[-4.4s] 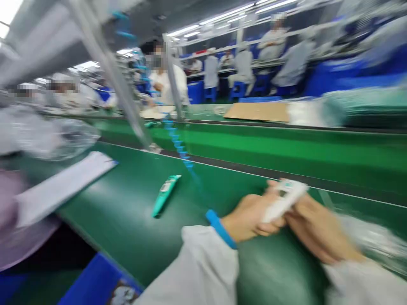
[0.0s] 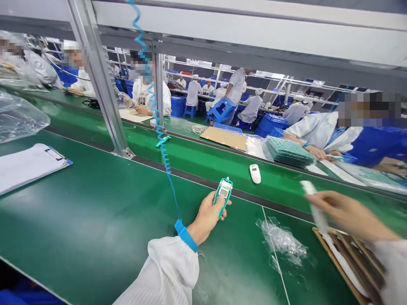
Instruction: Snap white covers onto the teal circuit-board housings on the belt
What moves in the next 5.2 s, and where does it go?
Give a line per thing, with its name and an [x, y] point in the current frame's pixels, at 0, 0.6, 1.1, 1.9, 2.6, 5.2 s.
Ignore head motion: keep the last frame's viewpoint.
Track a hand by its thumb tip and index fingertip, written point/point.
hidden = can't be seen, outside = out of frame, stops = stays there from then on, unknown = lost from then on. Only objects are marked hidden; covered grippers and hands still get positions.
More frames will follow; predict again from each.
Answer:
teal circuit-board housing: [223, 195] [237, 204] [238, 206] [238, 206] [244, 208] [243, 208]
white plastic cover: [315, 207] [244, 209] [241, 212] stops
left hand: [226, 193]/[227, 197] [237, 211]/[237, 200] [237, 212]/[240, 202] [237, 213]/[236, 203] [240, 213]/[243, 209] [248, 222]/[247, 210]
right hand: [288, 200]/[296, 207] [245, 208]/[239, 200] [247, 208]/[242, 198] [249, 208]/[242, 198] [260, 203]/[249, 198] [260, 203]/[248, 201]

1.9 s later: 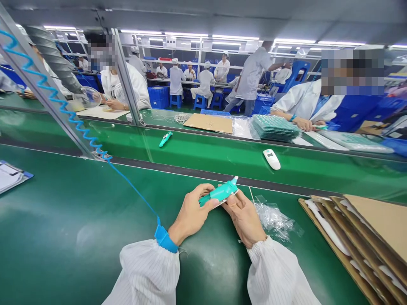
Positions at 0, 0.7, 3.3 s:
left hand: [219, 201]/[218, 190] [221, 200]/[226, 195] [229, 208]/[229, 196]
right hand: [229, 194]/[224, 183] [240, 187]/[231, 183] [239, 186]/[229, 186]

